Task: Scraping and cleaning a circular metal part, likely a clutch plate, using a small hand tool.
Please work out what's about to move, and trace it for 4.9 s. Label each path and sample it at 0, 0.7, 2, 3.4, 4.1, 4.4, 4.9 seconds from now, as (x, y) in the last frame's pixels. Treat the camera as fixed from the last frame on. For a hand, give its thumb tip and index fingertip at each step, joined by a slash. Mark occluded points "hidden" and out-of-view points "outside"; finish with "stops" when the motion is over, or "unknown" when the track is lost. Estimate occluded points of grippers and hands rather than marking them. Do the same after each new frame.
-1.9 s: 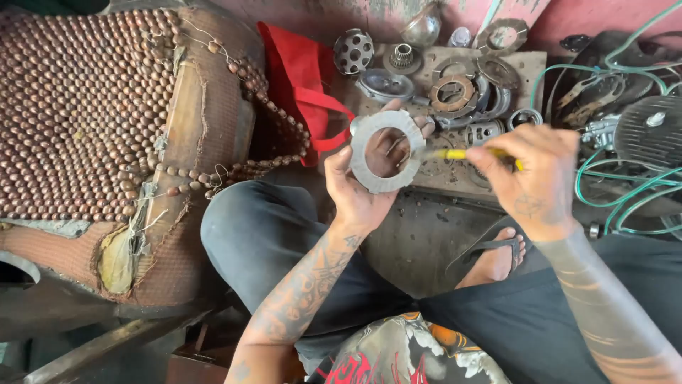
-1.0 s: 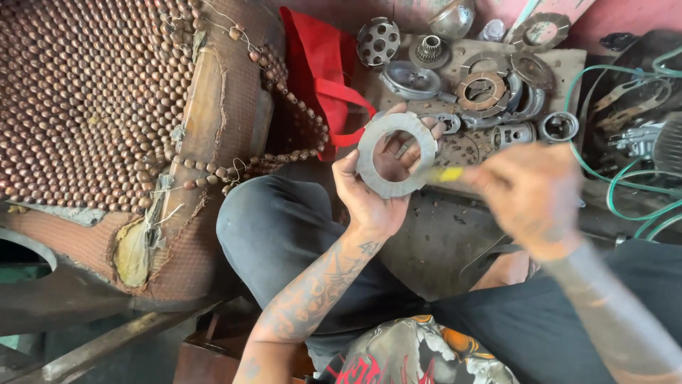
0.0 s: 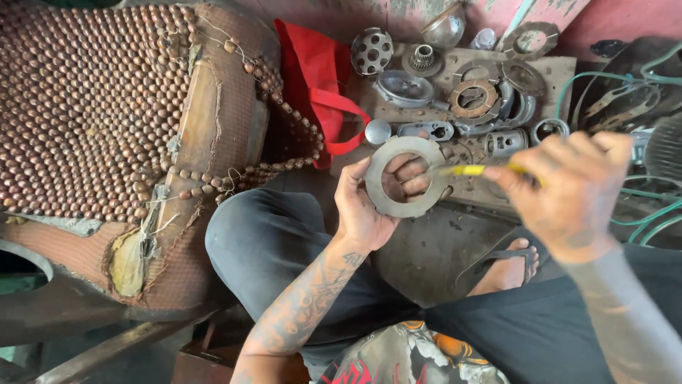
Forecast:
grey metal clutch plate ring: (406, 177) (433, 198) (446, 200) (444, 196) (448, 199) (449, 198) (444, 195)
yellow-handled wire brush: (501, 171) (500, 190) (483, 191) (482, 190) (489, 180) (482, 180) (463, 200)
left hand: (366, 160)/(418, 147) (402, 177)/(458, 163) (422, 195)/(459, 154) (415, 206)/(448, 142) (420, 212)/(449, 145) (426, 224)/(445, 160) (419, 206)/(445, 157)
right hand: (481, 175)/(513, 162) (485, 196)/(514, 181) (480, 187)/(494, 218) (483, 192)/(481, 200) (497, 188)/(484, 152) (479, 192)/(478, 157) (458, 207)/(444, 175)

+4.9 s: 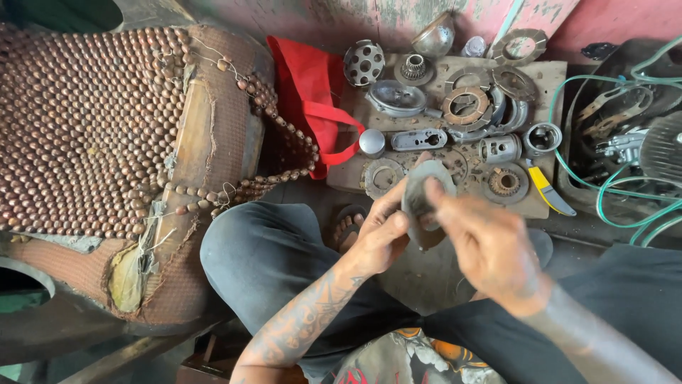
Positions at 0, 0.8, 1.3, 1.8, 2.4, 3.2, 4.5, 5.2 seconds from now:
grey metal clutch plate ring: (429, 205) (429, 207) (435, 202) (425, 203) (427, 210) (438, 226) stops
yellow-handled wire brush: (448, 209) (455, 195) (458, 182) (476, 176) (528, 174) (520, 177) (518, 181) (482, 209)
left hand: (403, 217)/(431, 167) (403, 220)/(435, 170) (412, 212)/(436, 166) (384, 197)/(440, 182) (382, 201)/(446, 184) (405, 204)/(461, 203) (409, 202)/(466, 207) (410, 231)/(451, 187)
right hand: (443, 216)/(428, 185) (454, 202)/(441, 170) (461, 183)/(448, 151) (473, 177)/(463, 148) (479, 188)/(473, 174) (466, 185)/(465, 181) (466, 188)/(470, 188) (454, 209)/(455, 206)

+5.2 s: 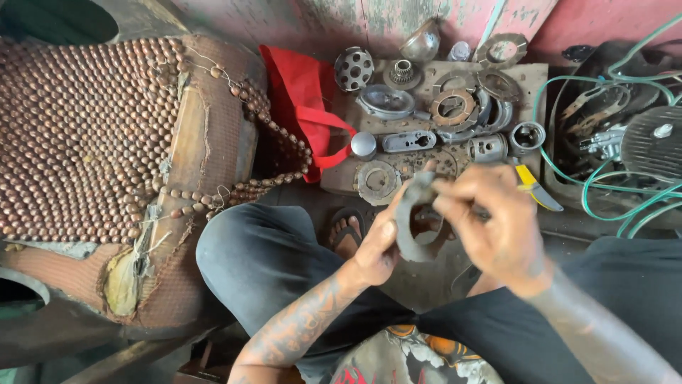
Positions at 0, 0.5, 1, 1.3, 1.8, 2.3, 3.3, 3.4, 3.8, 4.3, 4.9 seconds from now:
grey metal clutch plate ring: (423, 217) (420, 213) (416, 213) (398, 195) (405, 198) (420, 203) (389, 181) (390, 179) (408, 194) (415, 220) (415, 213)
yellow-handled wire brush: (464, 198) (460, 202) (507, 163) (516, 181) (515, 188) (498, 179) (446, 197) (445, 195) (476, 201) (490, 203) (461, 195)
left hand: (395, 221)/(435, 179) (391, 214)/(429, 173) (386, 226)/(424, 175) (357, 213)/(397, 143) (377, 199)/(418, 168) (419, 231)/(403, 217) (335, 200)/(373, 138) (355, 203)/(383, 159) (361, 226)/(373, 148) (397, 286)/(406, 154) (426, 289)/(395, 155)
right hand: (437, 200)/(439, 198) (430, 199)/(444, 211) (477, 155)/(473, 149) (492, 177)/(494, 165) (449, 196)/(449, 190) (445, 177)/(450, 170) (443, 189)/(436, 173) (444, 189)/(433, 174) (452, 198)/(445, 161) (458, 205)/(454, 182) (458, 203)/(451, 159)

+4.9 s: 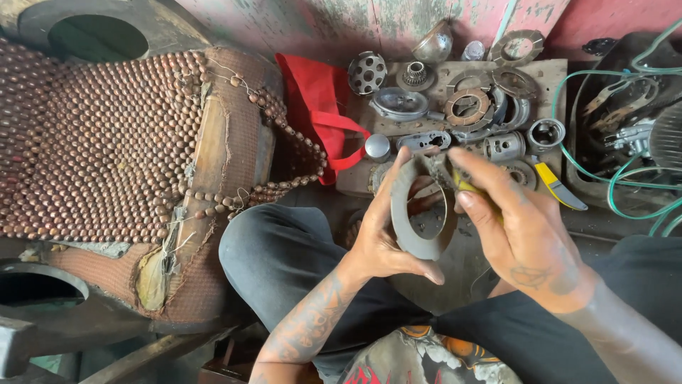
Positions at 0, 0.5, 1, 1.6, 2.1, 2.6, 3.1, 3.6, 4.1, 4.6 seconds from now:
grey metal clutch plate ring: (424, 208) (435, 211) (433, 207) (436, 204) (437, 202) (415, 202) (407, 210) (421, 212) (432, 209) (438, 208)
yellow-handled wire brush: (469, 189) (456, 195) (455, 188) (459, 185) (458, 182) (528, 160) (475, 204) (474, 186) (455, 202) (464, 177)
left hand: (436, 283)/(404, 153) (441, 285)/(433, 171) (449, 267)/(437, 176) (450, 261)/(436, 165) (451, 255)/(435, 164) (391, 254)/(421, 157) (377, 267)/(415, 178) (394, 258)/(433, 177) (413, 238)/(415, 243) (416, 231)/(448, 184)
right hand: (466, 197)/(457, 155) (456, 199)/(449, 162) (452, 194)/(446, 157) (459, 187)/(448, 157) (456, 189)/(449, 156) (530, 165)/(530, 114) (484, 211)/(466, 187) (476, 188)/(469, 162) (451, 202)/(429, 187) (460, 181)/(450, 154)

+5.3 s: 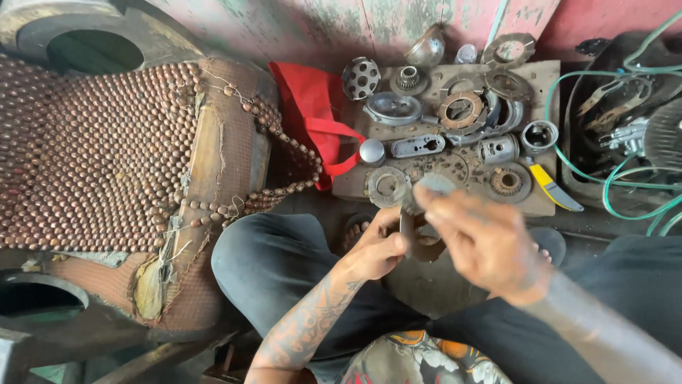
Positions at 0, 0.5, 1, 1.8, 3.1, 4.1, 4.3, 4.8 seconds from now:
grey metal clutch plate ring: (427, 219) (422, 210) (418, 206) (415, 203) (394, 204) (410, 211) (403, 207) (397, 219)
yellow-handled wire brush: (432, 211) (451, 181) (421, 213) (418, 212) (542, 138) (443, 189) (447, 178) (453, 216)
left hand: (413, 240)/(432, 234) (394, 228)/(442, 187) (394, 227)/(418, 223) (389, 221)/(419, 217) (348, 188)/(428, 187) (383, 211)/(431, 186) (373, 212)/(428, 195) (407, 277)/(359, 190)
right hand: (429, 210)/(416, 219) (448, 176)/(432, 167) (422, 210)/(410, 209) (418, 208)/(401, 207) (546, 145)/(554, 130) (429, 186)/(430, 189) (435, 178)/(435, 169) (432, 195)/(448, 196)

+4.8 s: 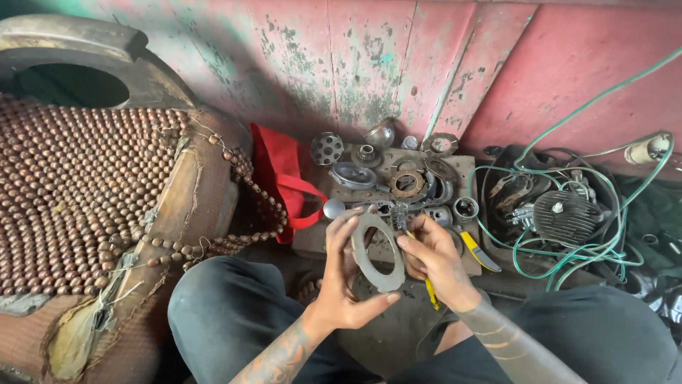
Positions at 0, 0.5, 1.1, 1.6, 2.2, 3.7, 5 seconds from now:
grey metal clutch plate ring: (377, 253) (400, 268) (401, 264) (384, 248) (395, 257) (392, 246) (390, 248)
yellow-handled wire brush: (417, 256) (431, 242) (438, 230) (424, 238) (410, 238) (411, 226) (407, 248)
left hand: (393, 294)/(357, 220) (340, 254)/(387, 216) (360, 255)/(423, 239) (378, 282)/(381, 211) (390, 284)/(402, 238) (385, 267)/(405, 232) (402, 300)/(393, 227)
right hand: (401, 238)/(412, 241) (414, 238)/(424, 215) (411, 234)/(424, 212) (424, 243)/(420, 231) (407, 244)/(406, 240) (412, 228)/(414, 242) (405, 244)/(400, 254)

